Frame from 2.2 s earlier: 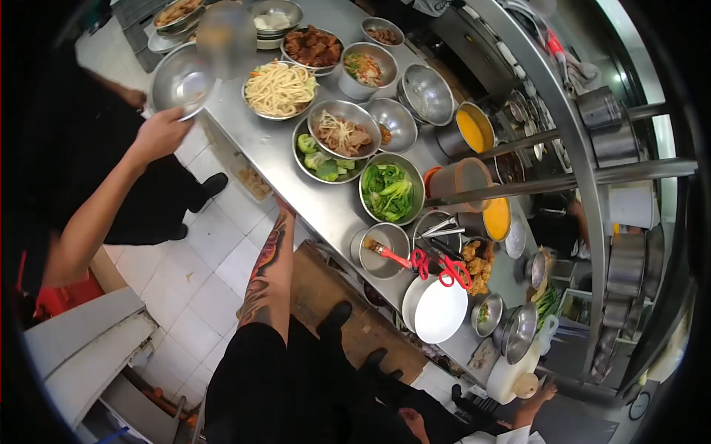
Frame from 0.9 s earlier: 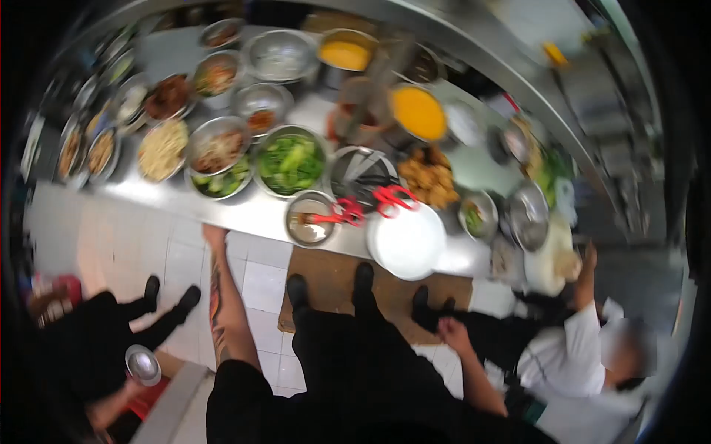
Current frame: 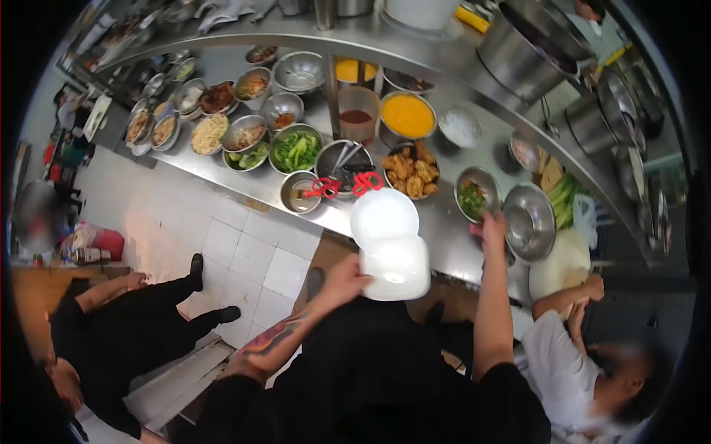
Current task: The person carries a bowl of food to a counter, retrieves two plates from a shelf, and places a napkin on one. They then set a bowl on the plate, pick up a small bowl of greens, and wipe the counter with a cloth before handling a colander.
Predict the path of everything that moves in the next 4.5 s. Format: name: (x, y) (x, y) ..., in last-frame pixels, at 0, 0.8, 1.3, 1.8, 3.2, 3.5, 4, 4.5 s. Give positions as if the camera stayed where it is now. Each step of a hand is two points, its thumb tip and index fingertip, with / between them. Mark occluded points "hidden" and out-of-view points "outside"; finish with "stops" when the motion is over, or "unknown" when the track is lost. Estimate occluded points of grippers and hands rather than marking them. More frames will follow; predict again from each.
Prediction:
white square dish: (394, 268) (459, 241) (455, 226) stops
small steel bowl of chopped greens: (477, 195) (465, 242) (462, 226) stops
round white plate: (386, 216) (386, 216) (386, 216) (387, 221) (400, 216) (396, 218) (395, 222) (392, 223)
left hand: (369, 275)/(366, 266) (443, 253)/(436, 246) (386, 255)/(388, 255) (380, 250)/(382, 253) (245, 361)/(249, 364) (216, 334)/(219, 336) (211, 309)/(213, 310) (212, 299)/(214, 304)
right hand: (484, 211)/(486, 206) (476, 253)/(482, 246) (463, 242)/(467, 238) (459, 239)/(455, 236) (403, 236)/(394, 230) (398, 234)/(390, 231) (399, 238)/(388, 235) (398, 239)/(385, 238)

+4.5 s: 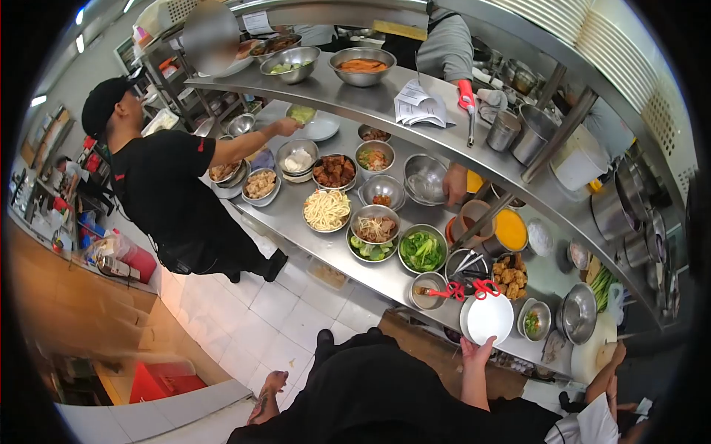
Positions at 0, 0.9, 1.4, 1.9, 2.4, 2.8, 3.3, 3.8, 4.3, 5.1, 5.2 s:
round white plate: (490, 319) (489, 318) (489, 320) (488, 320) (485, 319) (487, 315) (488, 313) (484, 315) (486, 321) (446, 346) (415, 333)
left hand: (287, 369)/(285, 373) (284, 357)/(284, 358) (292, 338)/(291, 339) (299, 339)/(298, 341) (335, 327)/(334, 325) (287, 348)/(287, 353) (298, 381)/(299, 385) (329, 347)/(327, 347) (466, 326)/(456, 306) (416, 346)/(418, 322) (382, 334)/(383, 311)
right hand: (497, 332)/(479, 330) (492, 332)/(482, 331) (494, 333)/(486, 334) (514, 335)/(500, 332) (503, 333)/(497, 332) (503, 332)/(488, 330) (483, 334)/(485, 329) (485, 334)/(484, 333) (503, 338)/(493, 336) (468, 344)/(470, 334) (437, 330)/(441, 319)

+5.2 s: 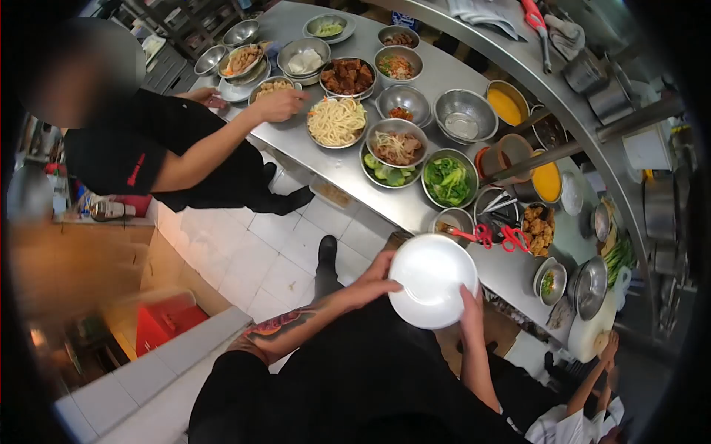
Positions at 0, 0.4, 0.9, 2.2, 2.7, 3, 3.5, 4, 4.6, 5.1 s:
white square dish: (548, 281) (548, 281) (548, 281) (548, 281) (548, 281) (548, 281) (548, 281) (535, 279) (510, 293) (390, 238)
small steel bowl of chopped greens: (552, 283) (552, 283) (552, 283) (552, 283) (552, 283) (552, 283) (552, 283) (539, 281) (516, 295) (398, 239)
round white plate: (433, 281) (306, 187) (290, 162) (332, 119) stops
left hand: (399, 284)/(401, 252) (278, 194)/(279, 175) (265, 171)/(267, 156) (281, 138)/(283, 139) (315, 166)/(326, 162) (338, 187)/(354, 180) (295, 293)/(296, 291) (327, 324)/(326, 323) (323, 310)/(322, 311) (353, 249)/(360, 244)
right hand: (461, 282)/(465, 268) (333, 176)/(339, 171) (343, 140)/(344, 147) (347, 128)/(356, 122) (337, 202)/(346, 193) (412, 304)/(415, 298) (551, 301)/(542, 302) (536, 291)/(537, 288) (517, 305)/(522, 299) (411, 250)/(414, 242)

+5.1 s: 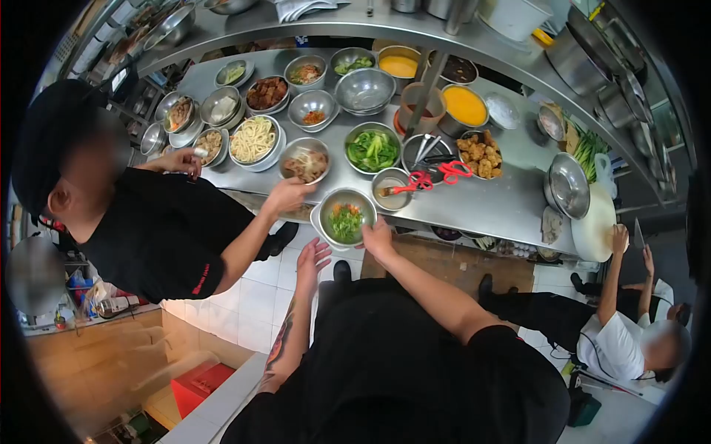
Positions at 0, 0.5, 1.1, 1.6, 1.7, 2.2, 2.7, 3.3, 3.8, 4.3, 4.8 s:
white square dish: (339, 220) (338, 204) (327, 187) (326, 178) (327, 177) (327, 177) hidden hidden hidden hidden hidden
small steel bowl of chopped greens: (345, 218) (344, 203) (333, 185) (331, 176) stops
steel bowl with white residue: (501, 110) (501, 110) (501, 110) (501, 110) (501, 110) (501, 110) (529, 125) outside outside hidden hidden
left hand: (311, 243)/(319, 237) (300, 175)/(301, 177) (293, 160)/(294, 163) (292, 164)/(295, 166) (299, 182)/(299, 181) (302, 203)/(298, 206) (394, 276)/(389, 269) outside outside (331, 367)/(312, 364) (364, 340)/(346, 339)
right hand: (364, 223)/(365, 216) (359, 212)/(367, 205) (346, 194)/(354, 189) (343, 184)/(351, 184) (349, 198)/(355, 199) (527, 130)/(524, 133) (536, 147)/(539, 143) (351, 421)/(343, 416) (357, 355)/(355, 349) (443, 266)/(442, 265) (488, 287)/(488, 286)

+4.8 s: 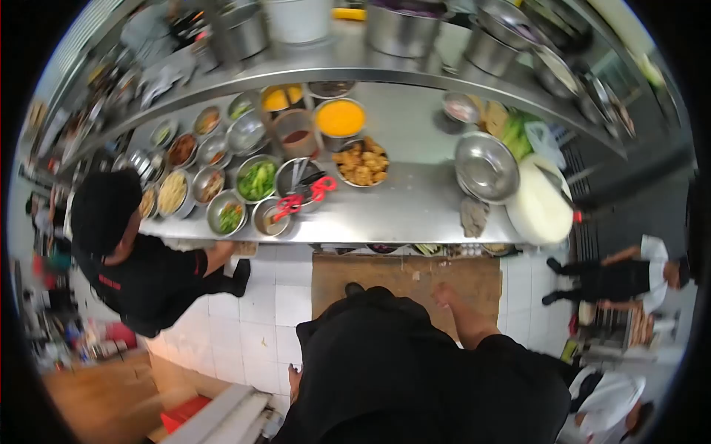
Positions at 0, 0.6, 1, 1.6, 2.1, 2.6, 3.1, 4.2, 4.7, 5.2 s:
grey wiping cloth: (473, 215) (474, 211) (475, 220) (486, 217) (480, 177) (486, 220) (491, 202) hidden hidden hidden
steel colander: (487, 166) (487, 166) (487, 166) (459, 179) (426, 192) (450, 140) (450, 140) (449, 146) (448, 148) (438, 165)
left hand: (302, 361)/(288, 361) (288, 296)/(286, 291) (463, 184)/(451, 179) (435, 194)/(435, 194) (406, 217)/(404, 214) (431, 234)/(422, 220) (324, 318)/(312, 309) (201, 264)/(201, 259) (125, 185)/(126, 182) unknown
right hand: (430, 294)/(431, 293) (479, 215)/(486, 211) (481, 226)/(483, 214) (496, 223)/(503, 216) (486, 186)/(489, 175) (491, 226)/(495, 212) (494, 171)/(495, 172) (459, 166)/(456, 168) (456, 181)/(454, 183) unknown

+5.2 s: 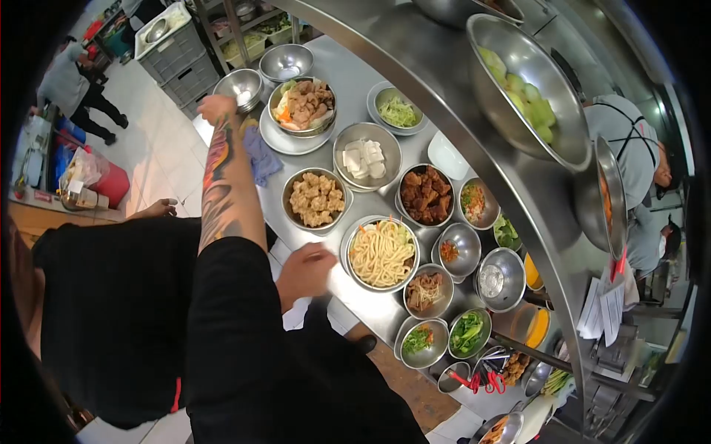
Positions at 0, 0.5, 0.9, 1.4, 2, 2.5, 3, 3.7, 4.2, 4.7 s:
steel colander: (536, 406) (525, 412) (514, 419) (527, 437) (530, 411) (549, 396) (544, 379) stops
small steel bowl for chicken wings: (249, 108) (253, 103) (257, 98) (499, 430) (510, 408) (511, 413) (505, 408) (488, 307) (471, 274) (489, 302)

